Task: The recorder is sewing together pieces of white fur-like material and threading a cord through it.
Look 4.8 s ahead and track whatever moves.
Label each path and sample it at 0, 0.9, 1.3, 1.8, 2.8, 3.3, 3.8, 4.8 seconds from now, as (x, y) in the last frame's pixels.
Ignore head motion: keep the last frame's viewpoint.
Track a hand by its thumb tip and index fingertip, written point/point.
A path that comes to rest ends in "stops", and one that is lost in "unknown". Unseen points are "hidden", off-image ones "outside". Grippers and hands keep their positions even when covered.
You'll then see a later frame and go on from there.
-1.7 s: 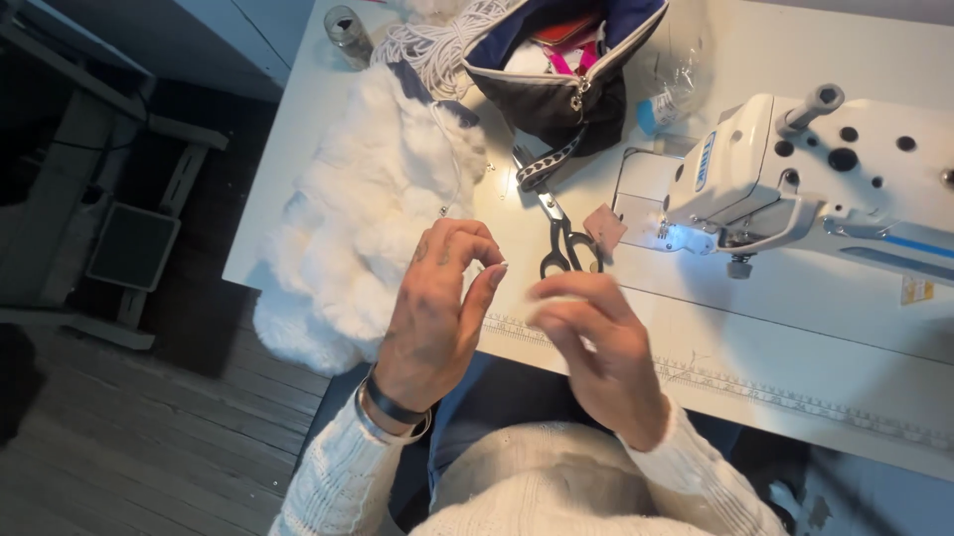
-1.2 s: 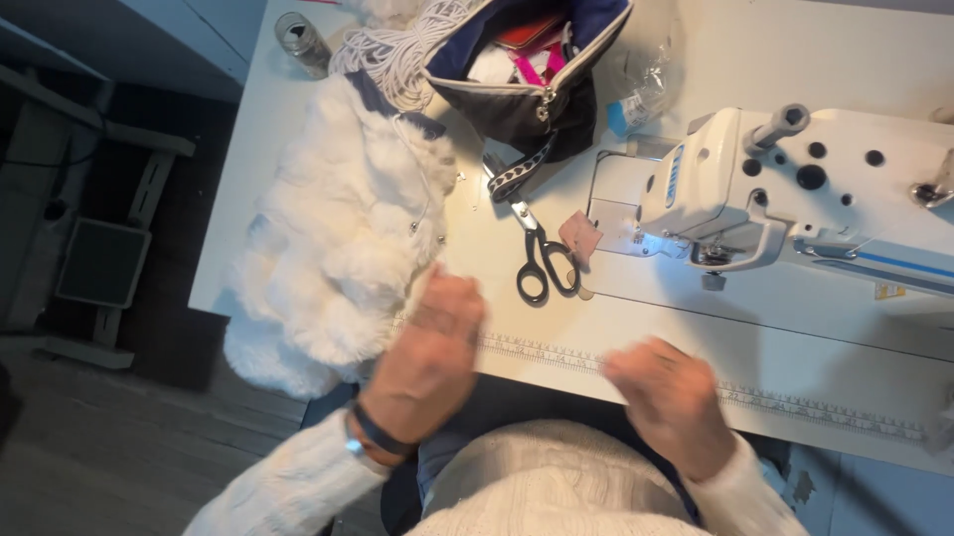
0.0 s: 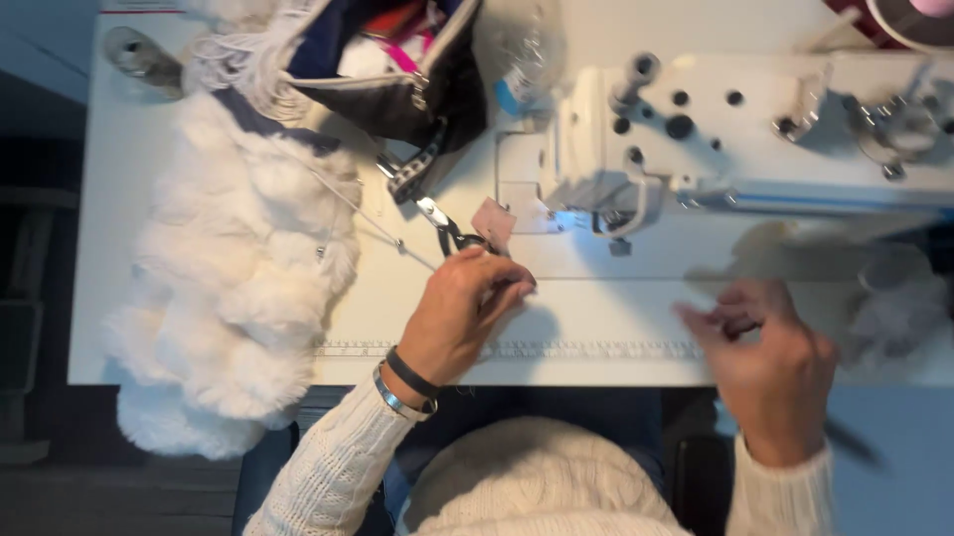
white drawstring cord with beads: (398, 243) (390, 238) (396, 236) (409, 224) (403, 207) (385, 194) (389, 192) (387, 185)
left hand: (531, 286)/(529, 284) (510, 282)/(516, 281) (525, 294)/(524, 283) (550, 269)/(545, 270) (533, 223)/(524, 221) (534, 212)/(522, 203) (537, 210)/(529, 194) (540, 196)/(536, 195)
right hand: (661, 307)/(706, 299) (530, 294)/(533, 289) (540, 291)/(549, 284) (558, 272)/(566, 262) (544, 229)/(577, 213) (552, 219)/(575, 188) (560, 217)/(576, 192) (554, 195)/(593, 147)

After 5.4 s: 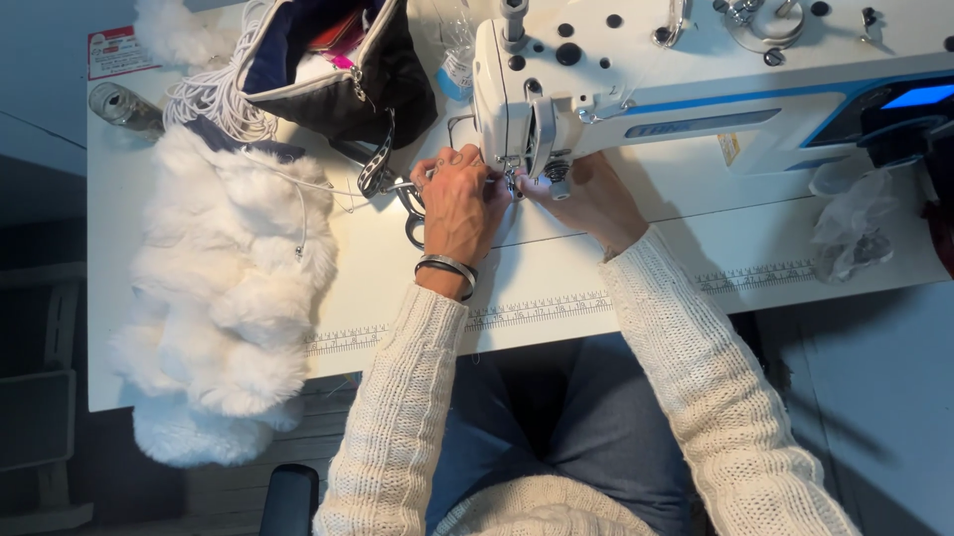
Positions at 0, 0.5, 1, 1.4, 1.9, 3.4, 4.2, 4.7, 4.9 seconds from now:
left hand: (502, 186)/(499, 186) (502, 184)/(497, 186) (501, 181)/(497, 184) (502, 178)/(498, 187) (502, 179)/(495, 187) (494, 172)/(489, 169) stops
right hand: (520, 181)/(551, 128) (521, 181)/(557, 123) (521, 183)/(553, 125) (518, 183)/(549, 130) (520, 183)/(551, 132) (798, 215)/(822, 186) (794, 202)/(810, 186) stops

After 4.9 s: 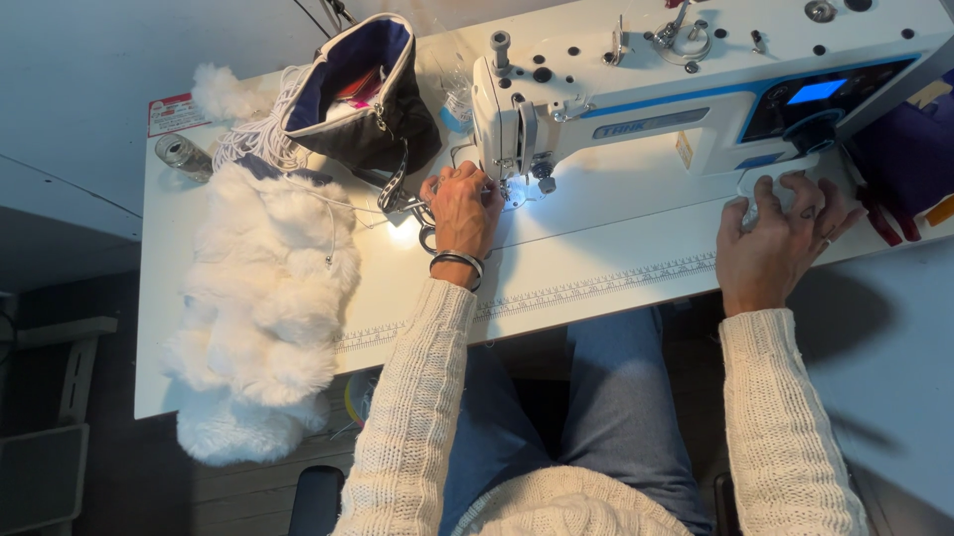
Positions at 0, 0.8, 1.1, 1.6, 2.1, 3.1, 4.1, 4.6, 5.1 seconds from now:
white drawstring cord with beads: (383, 210) (385, 211) (385, 210) (385, 210) (384, 210) (384, 211) (387, 223) (383, 234) (365, 250)
left hand: (493, 191)/(495, 194) (495, 193)/(497, 194) (495, 192)/(497, 194) (495, 191)/(497, 192) (496, 192)/(497, 191) (495, 192)/(496, 193) (492, 211)/(488, 208) (456, 265)/(455, 264) (453, 272)/(445, 263)
right hand: (746, 201)/(756, 187) (746, 205)/(768, 170) (748, 206)/(766, 173) (747, 208)/(755, 187) (745, 209)/(753, 188) (745, 209)/(773, 168) (670, 260)/(674, 237) (498, 260)/(476, 232) (460, 257)/(454, 260)

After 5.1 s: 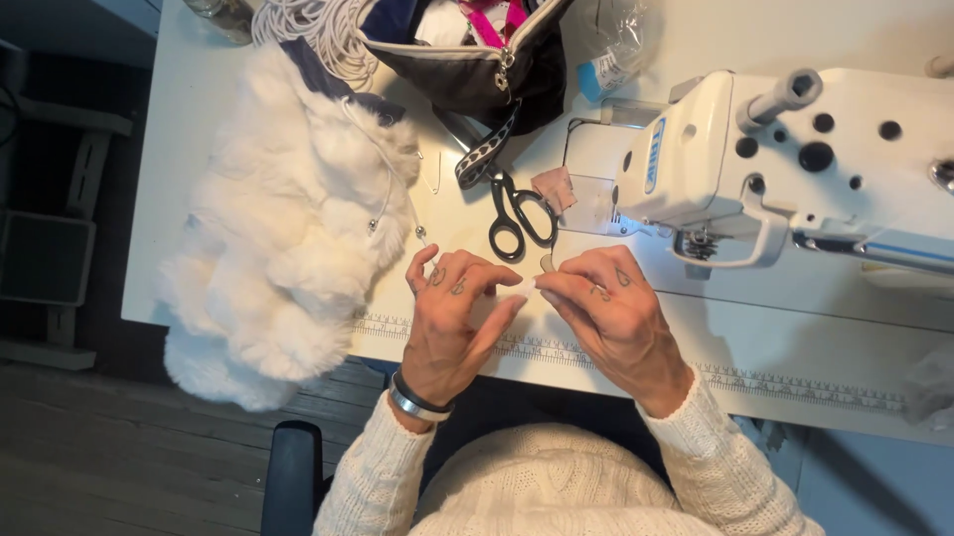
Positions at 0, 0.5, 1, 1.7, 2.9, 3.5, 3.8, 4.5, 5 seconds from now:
black-handled scissors: (504, 191) (504, 191) (504, 191) (505, 186) (422, 374) (489, 366) (469, 421) (354, 359) (427, 376)
white drawstring cord with beads: (420, 231) (441, 191) (439, 198) (299, 295) (233, 324) (222, 333) outside outside outside
pink fabric scrap: (553, 188) (553, 188) (553, 188) hidden (408, 397) (463, 405) (446, 436) (324, 400) (393, 401)
left hand: (527, 298)/(521, 282) (461, 318)/(506, 280) (523, 315)/(524, 299) (398, 332)/(397, 309) (380, 303)/(390, 294) (363, 294)/(371, 282) (290, 285)/(290, 273) (262, 291)/(298, 237) (180, 368)/(209, 346)
right hand: (545, 287)/(535, 285) (543, 279)/(533, 280) (538, 306)/(533, 294) (526, 212)/(548, 204) (409, 432)/(414, 423) (473, 397)/(463, 392) (459, 484)/(463, 465) (353, 439)/(378, 403) (439, 446)/(442, 417)

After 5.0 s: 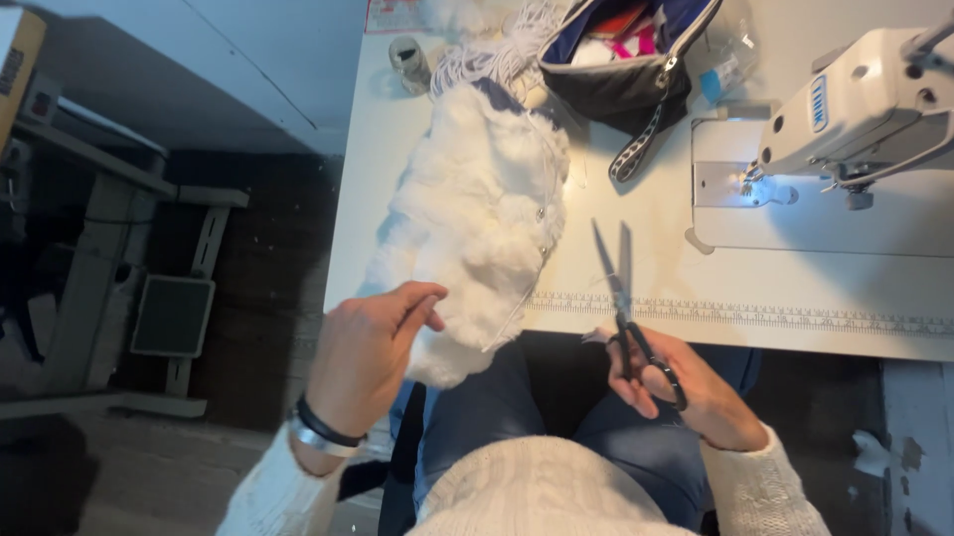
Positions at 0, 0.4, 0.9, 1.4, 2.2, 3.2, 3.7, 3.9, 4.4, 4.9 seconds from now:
black-handled scissors: (625, 317) (802, 369) (830, 499) outside (644, 439) (571, 396) (710, 393) (826, 369) (888, 376) (819, 428)
white drawstring cord with beads: (541, 256) (541, 256) (541, 256) (644, 325) (565, 305) (542, 271) (544, 273) (544, 273) (544, 273) (558, 279)
pink fabric scrap: (599, 337) (761, 379) (797, 498) (867, 496) (629, 470) (568, 427) (692, 404) (799, 374) (844, 401) (787, 437)
left hand: (433, 302)/(448, 290) (552, 374)/(551, 343) (635, 328)/(705, 353) (614, 375)/(628, 397) (553, 411)/(575, 431) (538, 420)/(556, 444) outside outside (250, 455)/(236, 447) (545, 354)/(545, 338)
right hand: (649, 370)/(618, 371) (815, 433)/(768, 430) outside outside (695, 458)/(671, 484) (629, 415)/(577, 434) (751, 437)/(703, 409) (867, 433)/(808, 385) (898, 443)/(875, 404) (846, 487)/(807, 428)

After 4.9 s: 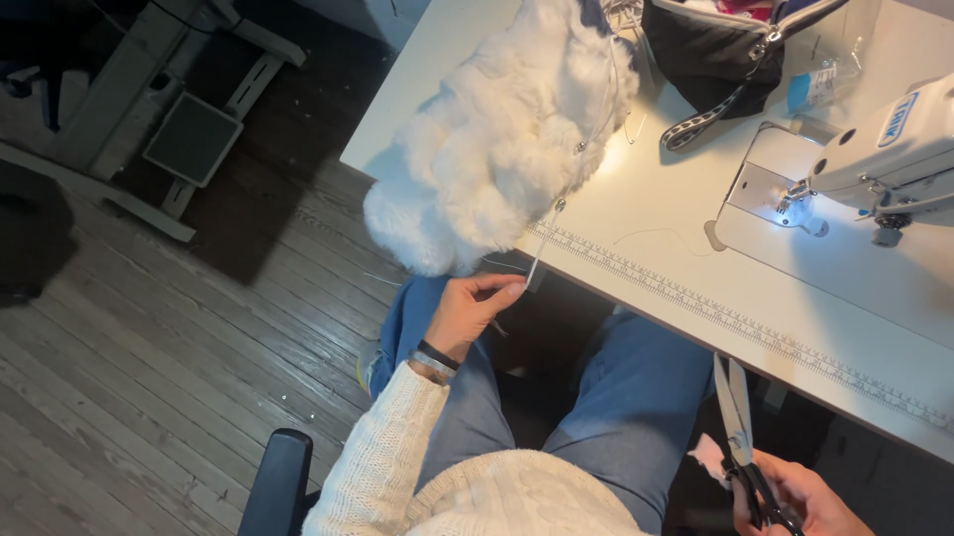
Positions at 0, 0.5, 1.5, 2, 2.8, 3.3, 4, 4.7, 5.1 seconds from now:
black-handled scissors: (742, 454) (602, 398) (554, 382) (555, 378) (584, 381) (875, 386) (853, 294) stops
white drawstring cord with beads: (555, 220) (549, 217) (557, 224) (559, 225) (561, 223) (561, 223) (559, 207) (553, 159) (562, 110)
pink fabric scrap: (710, 457) (577, 419) (536, 409) (537, 403) (561, 405) (851, 436) hidden hidden hidden
left hand: (516, 292)/(521, 279) (514, 294)/(518, 288) (523, 319)/(527, 305) (525, 328)/(528, 316) (459, 309)/(468, 320) (462, 323)/(460, 293) (534, 292)/(516, 264) (522, 238)/(534, 224) (522, 174)/(524, 150)
right hand: (746, 514)/(731, 455) (604, 437)/(587, 441) (549, 434)/(539, 423) (542, 432)/(538, 420) (572, 433)/(579, 425) (853, 429)/(894, 432) (765, 338)/(774, 310) (539, 239)/(532, 220) (547, 183)/(558, 165)

